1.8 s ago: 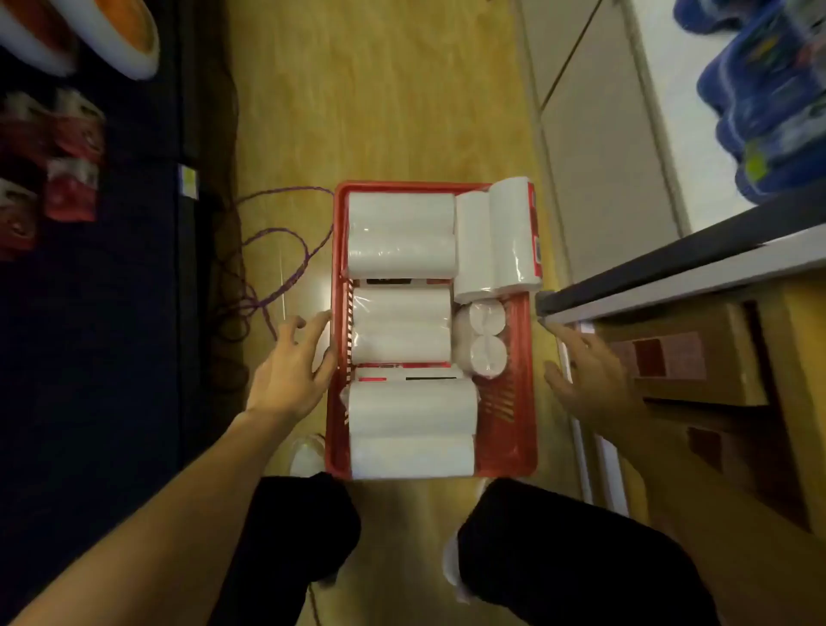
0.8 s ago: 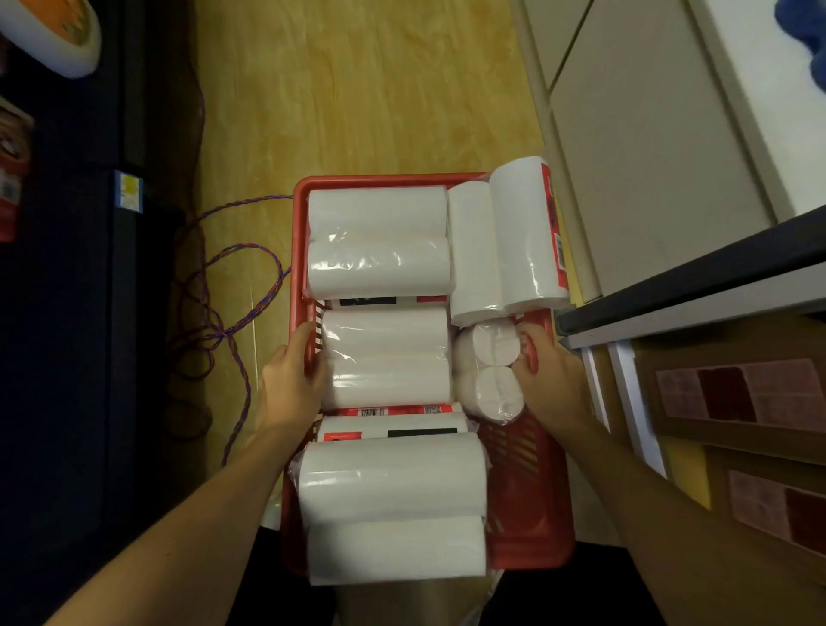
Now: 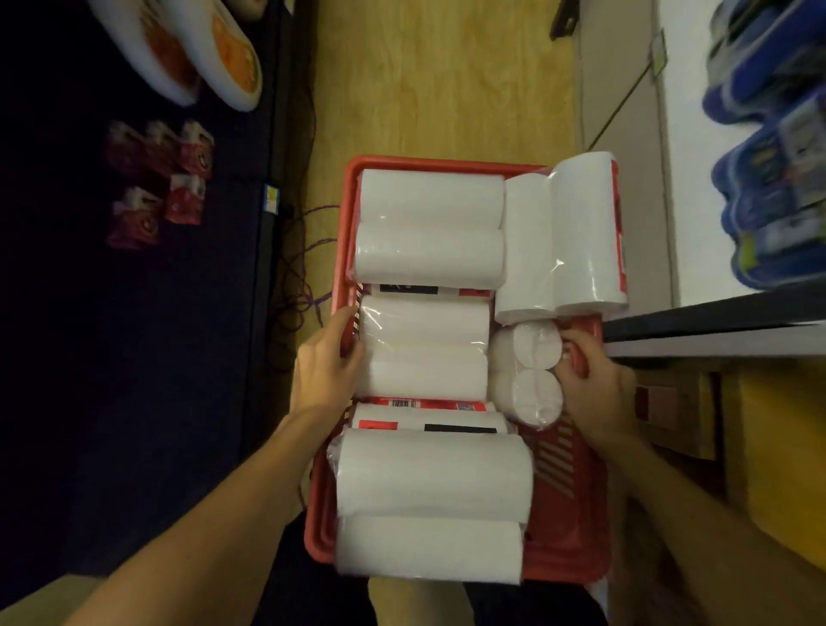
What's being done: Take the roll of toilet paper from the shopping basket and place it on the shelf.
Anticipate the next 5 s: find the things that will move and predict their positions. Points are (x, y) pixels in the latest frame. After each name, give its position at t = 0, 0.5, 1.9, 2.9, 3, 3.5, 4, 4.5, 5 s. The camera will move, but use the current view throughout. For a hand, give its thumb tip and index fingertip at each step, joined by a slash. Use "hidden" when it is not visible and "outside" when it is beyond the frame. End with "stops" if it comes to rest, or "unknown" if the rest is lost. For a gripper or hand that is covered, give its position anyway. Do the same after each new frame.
red plastic shopping basket: (465, 361) (428, 148) outside outside outside outside outside outside outside
red and black two-roll toilet paper pack: (430, 230) outside outside outside outside outside outside outside outside
red and black two-roll toilet paper pack: (561, 239) outside outside outside outside outside outside outside outside
red and black two-roll toilet paper pack: (432, 506) (387, 386) outside outside outside outside outside outside outside
red and black two-roll toilet paper pack: (429, 421) (384, 276) outside outside outside outside outside outside outside
left hand: (363, 339)/(358, 313) (281, 173)/(276, 139) outside outside outside outside outside outside outside
right hand: (562, 356)/(560, 340) (580, 195)/(577, 168) outside outside outside outside outside outside outside

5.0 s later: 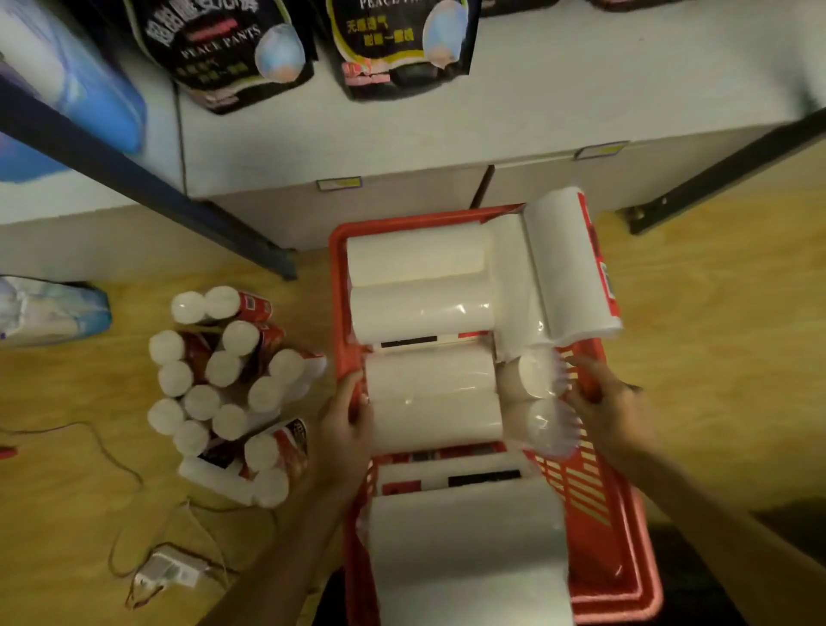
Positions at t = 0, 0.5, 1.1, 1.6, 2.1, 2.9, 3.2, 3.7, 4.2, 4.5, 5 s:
red plastic shopping basket: (485, 410) (441, 370) (422, 360) (422, 360) (422, 360) (422, 360) (422, 360) (422, 360) (422, 360) hidden hidden
red and black two-roll toilet paper pack: (421, 283) (403, 290) (387, 277) (388, 275) (392, 277) (327, 279) (128, 201) hidden hidden hidden hidden
red and black two-roll toilet paper pack: (552, 274) (494, 279) (474, 268) (472, 268) (496, 283) (509, 254) (493, 195) hidden hidden hidden hidden
red and black two-roll toilet paper pack: (467, 558) (441, 472) (420, 452) (420, 452) (420, 452) (420, 452) (420, 452) hidden hidden hidden hidden
red and black two-roll toilet paper pack: (449, 474) (430, 419) (411, 404) (411, 404) (411, 404) (411, 404) (411, 404) hidden hidden hidden hidden
left hand: (367, 396)/(364, 379) (371, 373)/(366, 362) (357, 358)/(344, 340) (409, 319)/(392, 260) (393, 324)/(391, 269) (330, 279)/(279, 195) (69, 170)/outside unknown
right hand: (563, 382)/(564, 364) (505, 355)/(507, 343) (493, 339)/(505, 325) (464, 266)/(513, 244) (487, 287)/(515, 285) (508, 238)/(517, 260) (446, 171)/(508, 165) unknown

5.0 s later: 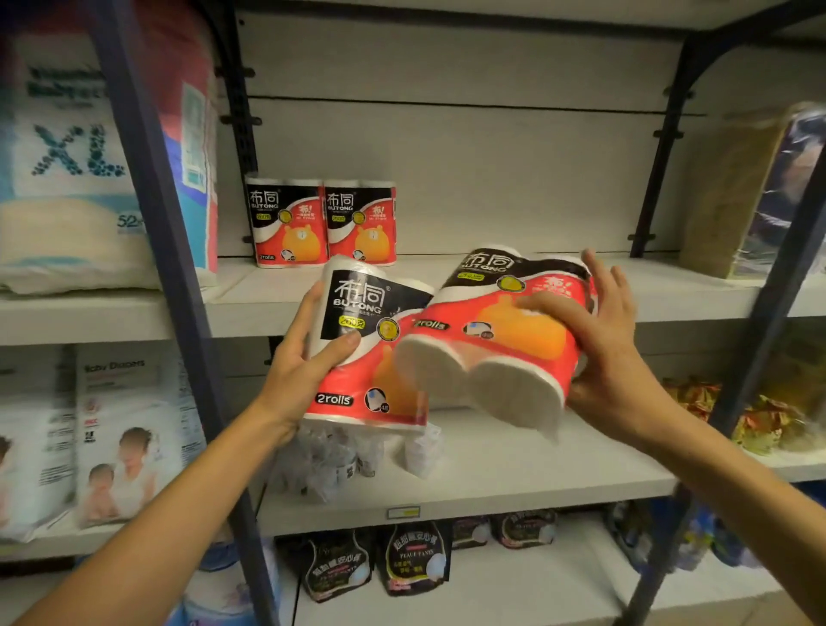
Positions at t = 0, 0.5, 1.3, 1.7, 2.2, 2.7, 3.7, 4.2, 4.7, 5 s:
red and black two-roll toilet paper pack: (369, 345) (373, 334) (361, 305) (331, 297) (317, 254) (359, 229) (389, 226) (459, 209) (536, 204) (522, 215)
red and black two-roll toilet paper pack: (497, 336) (521, 298) (498, 307) (458, 289) (478, 240) (470, 200) (433, 223) stops
left hand: (357, 334)/(324, 279) (366, 320)/(323, 272) (347, 290)/(312, 251) (317, 288)/(307, 279) (309, 241)/(294, 242) (346, 207)/(354, 215) (385, 207)/(374, 213) (452, 198)/(435, 198) (468, 195)/(456, 196) (459, 207)/(454, 205)
right hand: (508, 379)/(519, 301) (523, 344)/(560, 263) (527, 298)/(561, 273) (482, 251)/(468, 273) (488, 230)/(516, 242) (467, 192)/(500, 177) (432, 215)/(464, 204) (471, 204)/(469, 201) (533, 202)/(556, 187) (519, 213)/(540, 198)

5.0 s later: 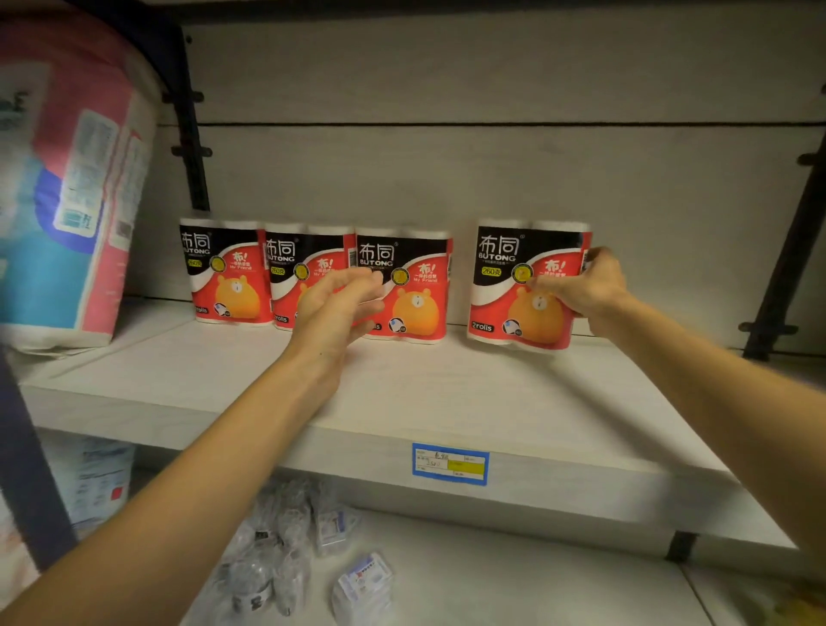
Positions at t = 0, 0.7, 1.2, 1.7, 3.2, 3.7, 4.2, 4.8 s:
red and black two-roll toilet paper pack: (528, 285) (502, 292) (497, 286) stops
left hand: (382, 276)/(378, 273) (382, 290)/(382, 283) (340, 292)/(338, 284) (143, 502)/(130, 511) unknown
right hand: (522, 282)/(566, 259) (495, 295)/(528, 274) (444, 255)/(459, 251) (196, 466)/(203, 471) outside outside outside outside

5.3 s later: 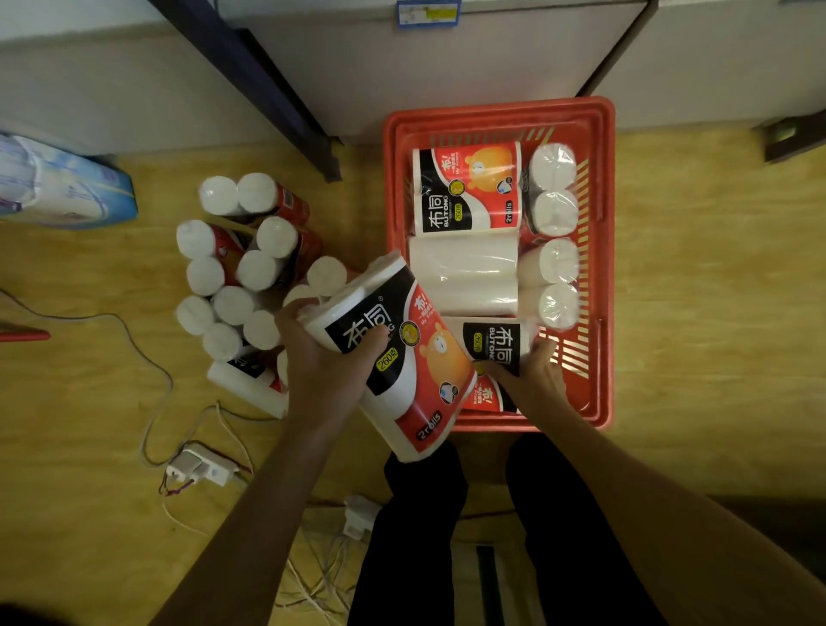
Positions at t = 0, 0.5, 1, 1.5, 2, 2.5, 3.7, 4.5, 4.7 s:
red and black two-roll toilet paper pack: (394, 356) (404, 342) hidden hidden hidden hidden hidden hidden hidden
red and black two-roll toilet paper pack: (481, 363) (526, 334) hidden hidden hidden hidden hidden hidden hidden
left hand: (378, 327)/(320, 302) (388, 306)/(315, 262) unknown
right hand: (479, 358)/(524, 348) (509, 315)/(549, 279) unknown

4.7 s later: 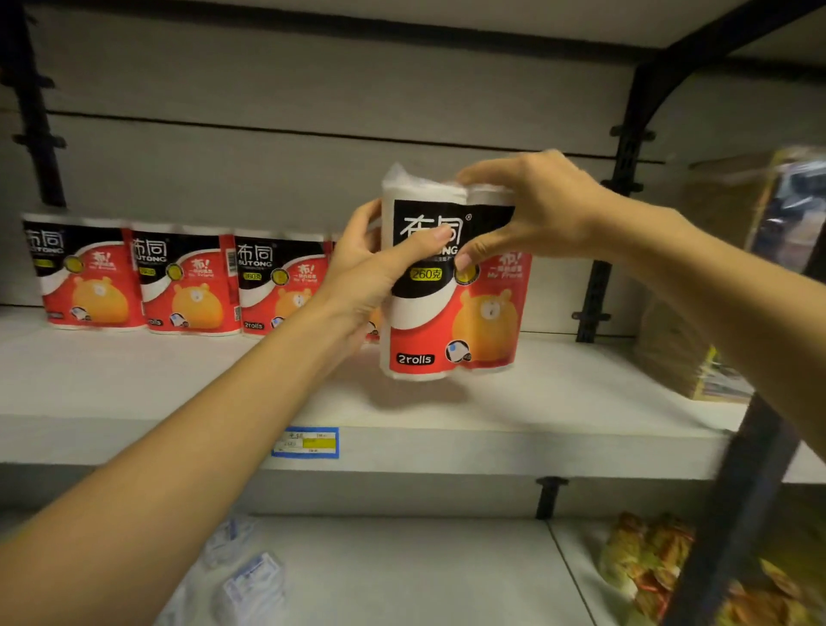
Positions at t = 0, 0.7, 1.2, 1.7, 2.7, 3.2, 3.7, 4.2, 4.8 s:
red and black two-roll toilet paper pack: (454, 278) (576, 287) (553, 302) (549, 302) (549, 302) (549, 302) hidden hidden hidden
left hand: (447, 234)/(407, 203) (443, 252)/(422, 240) (397, 251)/(384, 242) (382, 256)/(371, 245) (353, 322)/(349, 302) (47, 616)/outside outside outside outside
right hand: (452, 260)/(444, 193) (576, 271)/(580, 229) (555, 285)/(560, 249) (548, 291)/(550, 248) (419, 287)/(426, 272) (90, 589)/(116, 561) outside outside outside

